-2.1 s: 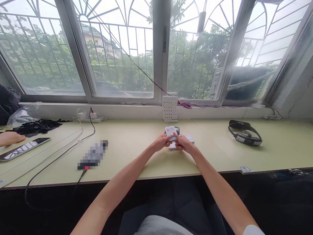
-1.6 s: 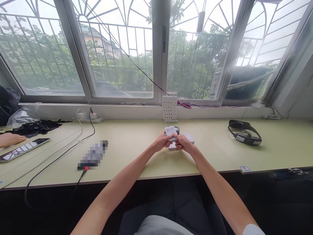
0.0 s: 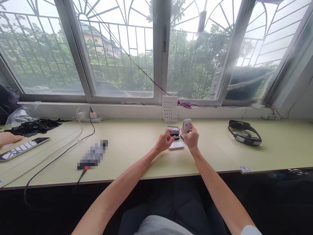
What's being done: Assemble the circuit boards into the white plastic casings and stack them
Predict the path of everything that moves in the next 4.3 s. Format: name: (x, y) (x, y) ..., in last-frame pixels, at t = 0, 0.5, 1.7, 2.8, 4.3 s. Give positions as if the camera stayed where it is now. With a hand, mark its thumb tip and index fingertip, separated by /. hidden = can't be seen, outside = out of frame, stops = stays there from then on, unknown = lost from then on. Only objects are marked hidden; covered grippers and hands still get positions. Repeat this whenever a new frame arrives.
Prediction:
assembled white plastic device: (187, 126) (187, 132) (190, 137) stops
left hand: (175, 137)/(174, 133) (172, 134)/(172, 133) (169, 135)/(170, 134) (169, 136)/(171, 136) (167, 131)/(165, 133)
right hand: (182, 128)/(189, 123) (185, 135)/(188, 134) (179, 134)/(177, 128) (178, 136)/(172, 132) (176, 137)/(172, 136)

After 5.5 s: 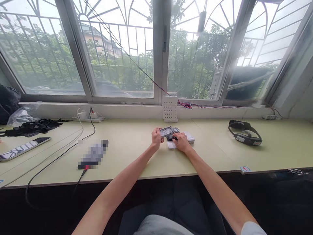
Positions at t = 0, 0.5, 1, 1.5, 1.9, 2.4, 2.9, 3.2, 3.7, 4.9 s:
flat black rectangular component: (171, 138) (171, 138) (171, 138) (173, 136) (178, 129) (175, 129) (171, 133) stops
left hand: (158, 127)/(161, 130) (158, 125)/(163, 129) (157, 125)/(163, 128) (155, 126)/(160, 128) (153, 125)/(157, 128) (157, 125)/(162, 129) (161, 126)/(165, 132) (165, 128)/(165, 133) (166, 130)/(165, 133) (168, 129)/(167, 132)
right hand: (174, 139)/(172, 137) (173, 141)/(172, 137) (174, 136)/(173, 138) (177, 136)/(173, 136) (181, 131)/(179, 130) (178, 131)/(175, 132) (176, 134)/(171, 134) (176, 135)/(170, 134) (177, 135)/(171, 133) (172, 133)/(173, 129)

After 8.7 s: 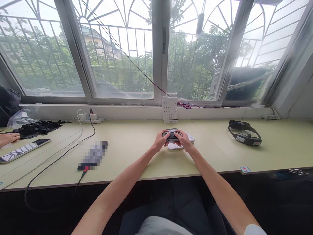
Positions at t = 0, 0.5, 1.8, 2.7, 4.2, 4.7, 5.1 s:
white casing with blue label: (175, 145) (175, 145) (173, 144) (173, 143) (177, 134) (176, 135) (173, 137)
left hand: (171, 133)/(169, 132) (171, 132)/(169, 132) (162, 127)/(163, 130) (163, 127)/(164, 131) (157, 125)/(163, 130) (156, 125)/(165, 131) (167, 127)/(169, 135)
right hand: (174, 133)/(174, 132) (174, 132)/(175, 131) (169, 150)/(169, 143) (170, 142)/(171, 145) (177, 130)/(177, 131) (176, 130)/(176, 130) (172, 134)/(173, 136)

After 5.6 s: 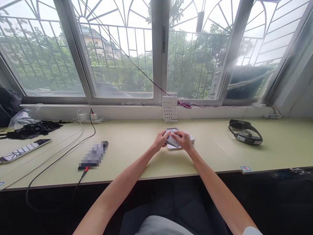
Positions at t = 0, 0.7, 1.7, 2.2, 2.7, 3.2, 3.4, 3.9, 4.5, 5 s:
left hand: (171, 132)/(171, 136) (167, 129)/(165, 133) (167, 131)/(166, 131) (170, 134)/(167, 134) (174, 134)/(173, 137) (173, 132)/(172, 136) stops
right hand: (172, 134)/(173, 135) (169, 139)/(171, 131) (172, 135)/(174, 129) (176, 133)/(178, 129) (177, 132)/(179, 129) (171, 136)/(175, 128) stops

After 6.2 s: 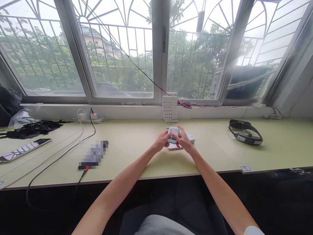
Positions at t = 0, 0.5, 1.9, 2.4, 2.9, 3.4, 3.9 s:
right hand: (172, 134)/(177, 126) (170, 136)/(175, 128) (171, 136)/(172, 132) stops

